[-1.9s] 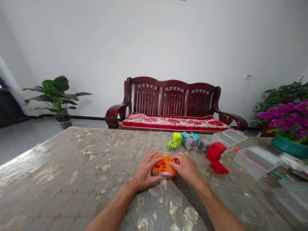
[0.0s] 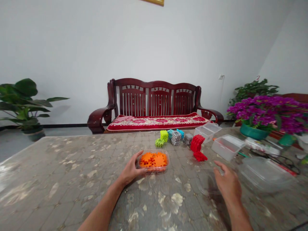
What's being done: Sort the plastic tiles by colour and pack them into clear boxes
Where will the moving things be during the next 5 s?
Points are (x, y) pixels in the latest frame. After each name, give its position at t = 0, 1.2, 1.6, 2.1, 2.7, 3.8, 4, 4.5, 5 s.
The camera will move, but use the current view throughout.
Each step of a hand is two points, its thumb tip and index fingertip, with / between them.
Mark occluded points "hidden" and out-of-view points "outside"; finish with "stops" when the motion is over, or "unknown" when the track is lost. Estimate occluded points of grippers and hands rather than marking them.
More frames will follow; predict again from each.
clear box of orange tiles: (154, 162) (147, 154) (140, 151) (137, 141) (138, 137) stops
clear plastic box: (264, 176) (264, 176) (264, 176) (264, 176) (264, 176) (264, 176) (264, 176) (258, 171) (209, 169)
clear plastic lid: (266, 170) (266, 170) (266, 170) (266, 170) (266, 170) (266, 170) (266, 170) (260, 166) (211, 164)
left hand: (147, 169)/(142, 152) (141, 160)/(143, 157) (133, 157)/(135, 156) (131, 146)/(133, 145) (131, 144)/(130, 140) (143, 166)/(140, 158) (143, 166)/(140, 158) (142, 167)/(141, 159) (143, 166)/(143, 160)
right hand: (216, 168)/(215, 162) (199, 176)/(193, 173) (196, 177)/(190, 177) (194, 180)/(189, 180) (194, 181)/(188, 181) unknown

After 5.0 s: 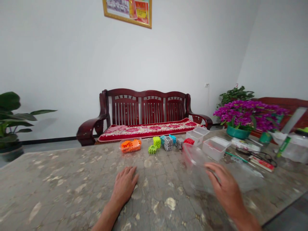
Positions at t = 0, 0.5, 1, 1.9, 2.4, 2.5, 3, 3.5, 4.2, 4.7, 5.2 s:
clear plastic box: (200, 171) (149, 180) (151, 177) (150, 171) (146, 173) (146, 173) (149, 172) (149, 180) (146, 168) (155, 168) (160, 167)
clear plastic lid: (202, 166) (149, 175) (150, 173) (149, 166) (146, 166) (147, 165) (149, 164) (149, 174) (146, 165) (156, 163) (160, 163)
left hand: (135, 174)/(136, 168) (132, 168)/(137, 163) (144, 187)/(139, 160) (143, 175)/(133, 156) (132, 165)/(131, 157) (132, 163)/(133, 158) (135, 164)/(135, 157) (130, 177)/(137, 157) (147, 176)/(134, 155) (148, 178)/(143, 161) (149, 182)/(147, 164)
right hand: (208, 172)/(204, 167) (168, 179)/(161, 181) (163, 170)/(161, 174) (168, 173)/(161, 168) (160, 172)/(157, 165) (159, 170)/(157, 168) (160, 172)/(157, 171) (165, 167)/(160, 169) (164, 167)/(158, 163) (161, 168)/(155, 166) (155, 174)/(151, 169)

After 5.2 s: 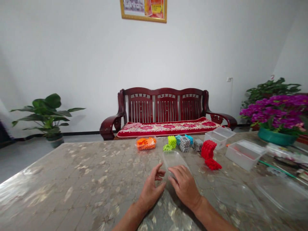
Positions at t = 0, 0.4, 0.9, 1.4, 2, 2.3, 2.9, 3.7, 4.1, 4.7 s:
clear plastic box: (175, 168) (171, 171) (171, 170) (170, 171) (168, 173) (167, 174) (167, 177) (160, 175) (161, 174) (158, 175)
clear plastic lid: (176, 164) (171, 166) (172, 166) (171, 166) (169, 166) (170, 165) (178, 161) (186, 152) (222, 178) (218, 180)
left hand: (165, 183)/(163, 164) (172, 190)/(161, 160) (165, 187)/(166, 167) (167, 184)/(169, 175) (168, 182)/(168, 179) (159, 183)/(164, 165) (164, 182)/(170, 172) (167, 180)/(167, 181) (163, 178)/(163, 165) (152, 181)/(153, 169)
right hand: (172, 176)/(167, 170) (171, 176)/(168, 179) (170, 183)/(167, 179) (170, 178)/(167, 181) (169, 177)/(167, 182) (169, 175)/(165, 178) (188, 161)/(187, 157) (201, 160)/(197, 158) (244, 184)/(238, 183) (223, 180)/(212, 170)

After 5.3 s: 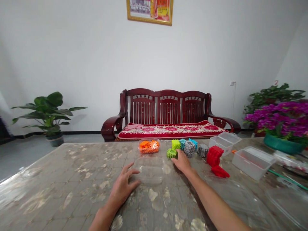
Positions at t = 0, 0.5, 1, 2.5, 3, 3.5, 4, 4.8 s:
stack of green tiles: (171, 153) (170, 154) (169, 154) (164, 168) stops
stack of neon yellow tiles: (176, 145) (176, 145) (176, 145) (175, 146) (175, 147) (174, 148) (174, 148) (174, 155)
left hand: (135, 179)/(138, 173) (135, 176)/(136, 171) (135, 176)/(136, 171) (132, 174)/(134, 171) stops
right hand: (174, 158)/(175, 150) (173, 158)/(172, 149) (170, 158)/(168, 151) (175, 150)/(170, 139) (177, 153)/(170, 145) (178, 153)/(169, 148) (176, 154)/(169, 147) (177, 160)/(168, 152)

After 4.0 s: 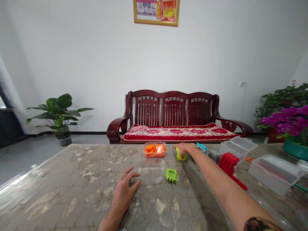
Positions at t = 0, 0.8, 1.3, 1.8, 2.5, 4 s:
clear plastic box: (150, 172) (150, 172) (148, 177) (161, 203) (173, 211) (163, 208)
stack of neon yellow tiles: (181, 153) (182, 161) (195, 186) (195, 185) (198, 185) (196, 183)
green hollow square tile: (171, 173) (171, 173) (171, 173) (171, 173) (171, 173) (162, 206)
left hand: (137, 180)/(139, 177) (138, 180)/(139, 177) (135, 179)/(133, 179) (144, 202)/(146, 200) outside/(158, 207) outside/(153, 181)
right hand: (183, 160)/(176, 152) (186, 167)/(175, 157) (201, 192)/(184, 176) (198, 192)/(181, 169) (202, 188)/(189, 161) (173, 209)/(160, 198)

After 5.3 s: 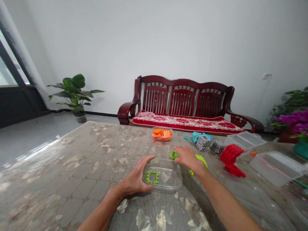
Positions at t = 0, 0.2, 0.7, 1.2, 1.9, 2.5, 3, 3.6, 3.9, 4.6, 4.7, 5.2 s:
green hollow square tile: (175, 155) (175, 154) (169, 174) (169, 179) (167, 176) stops
green solid square tile: hidden hidden (176, 154) (176, 154) (175, 153) (161, 169) stops
green solid square tile: hidden hidden hidden hidden hidden (176, 155) (176, 155) (175, 155) (177, 148) (151, 174) stops
right hand: (179, 160)/(174, 151) (179, 158)/(175, 150) (175, 177)/(166, 168) (173, 171)/(167, 174) (179, 157)/(175, 149) (163, 176)/(156, 166) (166, 170)/(160, 169) (180, 161)/(174, 153) (179, 154)/(174, 145) (157, 177)/(151, 171) (157, 176)/(151, 171) (179, 157)/(173, 151)

